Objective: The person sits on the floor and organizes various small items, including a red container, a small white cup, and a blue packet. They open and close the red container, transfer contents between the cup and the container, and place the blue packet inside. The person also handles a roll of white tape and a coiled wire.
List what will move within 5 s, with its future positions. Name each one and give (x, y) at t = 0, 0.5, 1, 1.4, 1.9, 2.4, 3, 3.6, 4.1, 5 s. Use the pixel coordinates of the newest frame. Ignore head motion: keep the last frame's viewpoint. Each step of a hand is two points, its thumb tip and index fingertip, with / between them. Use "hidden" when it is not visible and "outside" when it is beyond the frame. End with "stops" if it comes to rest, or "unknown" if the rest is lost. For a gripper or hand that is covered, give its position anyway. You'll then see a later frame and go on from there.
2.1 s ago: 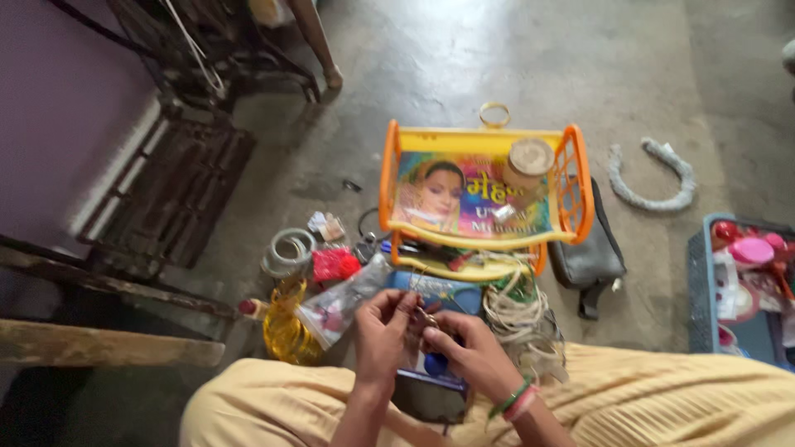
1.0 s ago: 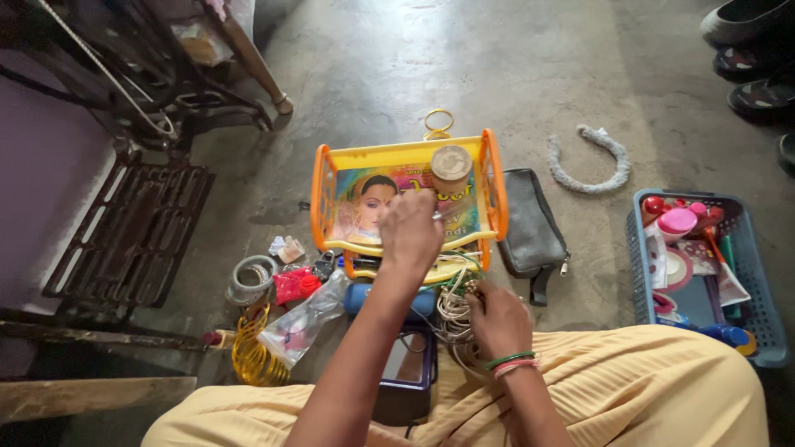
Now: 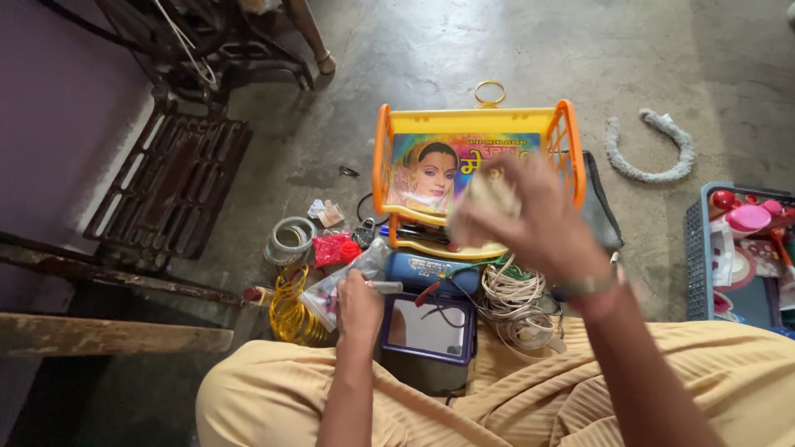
small silver tube: (384, 287) (364, 279) stops
small cream cup of gold beads: (482, 211) (463, 313) (458, 315) (452, 330) (451, 294) (440, 290) (443, 301) (445, 313) (439, 309) (454, 311)
round cream lid: (493, 196) (474, 305) (463, 310) (460, 328) (456, 291) (444, 286) (453, 289) (483, 274) (501, 274) (474, 284)
left hand: (369, 283)/(362, 281) (413, 261)/(408, 265) (454, 281)/(464, 292) (463, 293)/(473, 314) (434, 269)/(451, 272) (427, 275)/(441, 281) (429, 280)/(451, 281) (437, 278)/(452, 290) (433, 274)/(462, 267) (439, 270)/(463, 275)
right hand: (467, 216)/(489, 175) (444, 308)/(483, 293) (433, 330)/(471, 294) (463, 358)/(441, 314) (448, 312)/(458, 270) (439, 307)/(447, 277) (448, 290)/(454, 284) (507, 259)/(481, 259) (529, 261)/(498, 259) (489, 345)/(473, 323)

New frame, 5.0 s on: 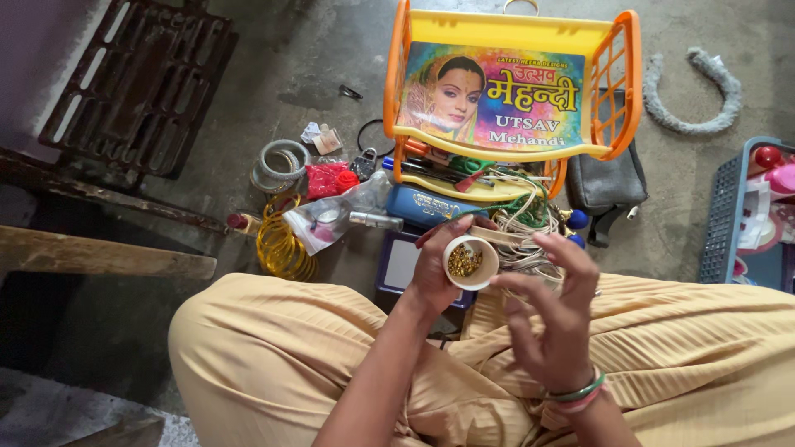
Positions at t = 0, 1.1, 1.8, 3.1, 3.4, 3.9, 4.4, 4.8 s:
small cream cup of gold beads: (471, 262) (478, 261) (471, 266) (475, 260) (477, 262) (490, 268) (641, 217) (647, 216)
coiled white wire bundle: (528, 236) (528, 236) (528, 236) (528, 236) (528, 236) (528, 236) (595, 218) (594, 214)
left hand: (463, 217)/(488, 226) (472, 219)/(495, 227) (470, 226)/(494, 232) (465, 229)/(479, 238) (467, 231)/(483, 242) (468, 236)/(489, 246) (527, 262)/(542, 211) (533, 220)/(533, 197)
right hand: (516, 304)/(502, 279) (457, 290)/(476, 252) (565, 276)/(530, 256) (494, 279)/(509, 228) (486, 283)/(501, 235) (476, 291)/(502, 242) (621, 214)/(666, 194) (627, 215)/(670, 196)

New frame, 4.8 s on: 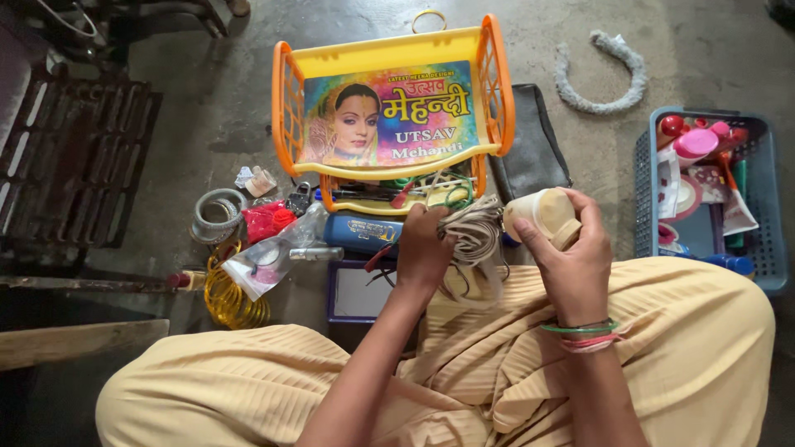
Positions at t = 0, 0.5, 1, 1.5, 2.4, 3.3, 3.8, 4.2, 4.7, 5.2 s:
small cream cup of gold beads: (535, 219) (510, 238) (465, 264) (453, 263) (426, 267) (448, 255) (441, 261) (422, 264) (448, 293) (452, 293)
coiled white wire bundle: (472, 232) (474, 236) (491, 218) (491, 218) (491, 218) (491, 218) (478, 216) (468, 215) (469, 190) (480, 191)
left hand: (451, 234)/(446, 212) (439, 274)/(459, 243) (272, 263)/(253, 242) (323, 279)/(301, 258) (376, 254)/(371, 249) (396, 262)/(389, 245) (439, 281)/(434, 238) (429, 281)/(413, 240) (445, 313)/(443, 275) (448, 311)/(449, 273)
right hand: (520, 220)/(557, 193) (486, 248)/(521, 213) (453, 278)/(479, 244) (444, 280)/(466, 240) (424, 287)/(435, 248) (481, 244)/(490, 222) (470, 242)/(507, 206) (474, 213)/(488, 188) (467, 211)/(459, 188) (494, 196)/(496, 178)

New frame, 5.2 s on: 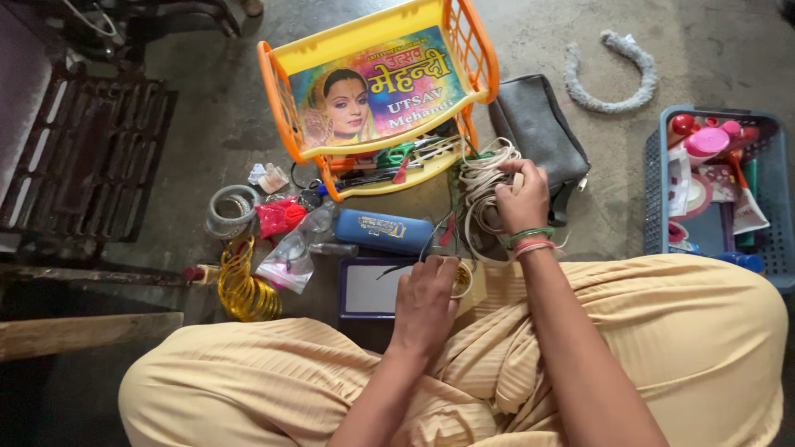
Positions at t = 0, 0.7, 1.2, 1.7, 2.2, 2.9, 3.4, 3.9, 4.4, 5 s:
red domed container top: hidden hidden hidden (432, 245) (429, 288) (440, 308) (456, 292) (454, 282) (460, 267) (445, 282)
red container base: hidden hidden hidden (428, 269) hidden hidden hidden (473, 285) (451, 286) (421, 288)
left hand: (455, 297)/(456, 259) (444, 246)/(425, 214) (389, 152)/(376, 152) (458, 268)/(410, 221) (435, 281)/(426, 251) (453, 330)/(431, 286) (476, 321)/(457, 265) (427, 290)/(441, 243) (450, 329)/(436, 245) (404, 268)/(427, 258)
right hand: (503, 186)/(505, 168) (479, 252)/(489, 228) (516, 227)/(522, 215) (479, 216)/(450, 222) (452, 262)/(430, 274) (449, 275)/(433, 288) (470, 263)/(453, 266) (476, 255)/(462, 265) (482, 250)/(463, 270) (454, 247)/(450, 255)

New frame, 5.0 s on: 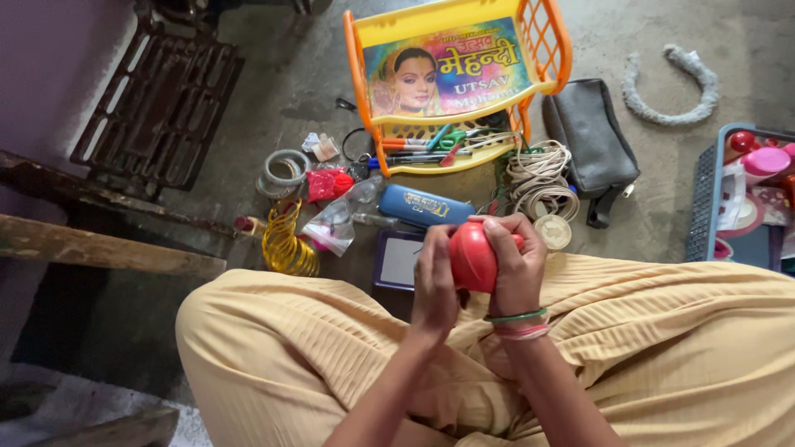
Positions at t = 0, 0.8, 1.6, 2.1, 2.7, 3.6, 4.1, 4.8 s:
red domed container top: (479, 255) (435, 249) (435, 243) (437, 251) (442, 266) (525, 234) (531, 226) (531, 226)
red container base: (456, 258) (418, 254) (415, 252) (419, 258) (428, 274) (428, 256) (444, 261) (449, 264)
crumpled translucent plastic packet: hidden hidden hidden hidden hidden (428, 257) (446, 258) (525, 238)
left hand: (443, 235)/(463, 232) (422, 230)/(443, 245) (409, 238)/(421, 234) (413, 235)/(440, 252) (431, 246)/(457, 259) (398, 240)/(437, 232) (423, 234)/(448, 231) (431, 235)/(453, 231)
right hand: (493, 222)/(488, 230) (449, 221)/(455, 235) (413, 244)/(451, 221) (427, 241)/(453, 230) (430, 256)/(450, 247) (520, 204)/(537, 202) (471, 253)/(472, 241) (578, 235)/(578, 221)

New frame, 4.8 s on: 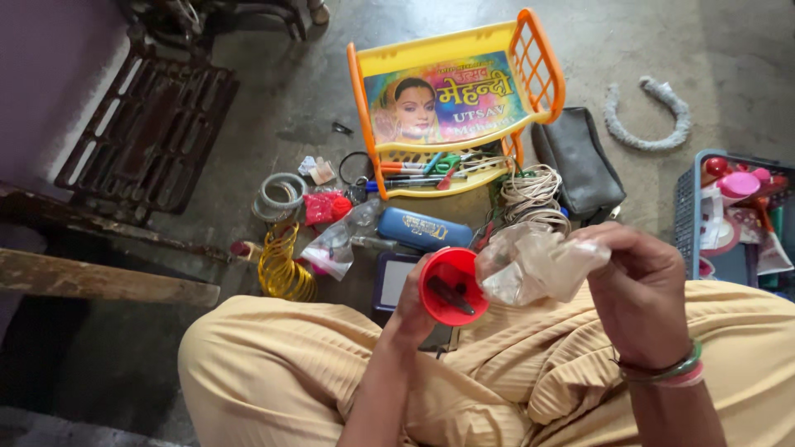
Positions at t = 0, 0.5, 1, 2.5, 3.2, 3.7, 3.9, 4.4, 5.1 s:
red container base: (455, 287) (459, 280) (464, 281) (399, 255) stops
crumpled translucent plastic packet: (537, 263) (556, 253) (539, 257) (499, 268) (476, 262) (487, 260) (473, 260) (487, 256) hidden
small dark metal clip: (450, 296) (458, 286) (468, 282) (398, 286) stops
left hand: (436, 257)/(458, 253) (436, 256)/(465, 263) (440, 263)/(463, 251) (484, 252)/(503, 244) (474, 267)/(487, 244) (486, 265)/(491, 242) (477, 261)/(481, 235) (472, 269)/(474, 241) (474, 279)/(483, 251)
right hand: (589, 261)/(588, 247) (595, 271)/(605, 262) (570, 259)/(572, 257) (508, 261)/(529, 234) (481, 278)/(484, 258) (498, 268)/(497, 241) (476, 284)/(476, 246) (508, 258)/(504, 250) (485, 276)/(483, 271)

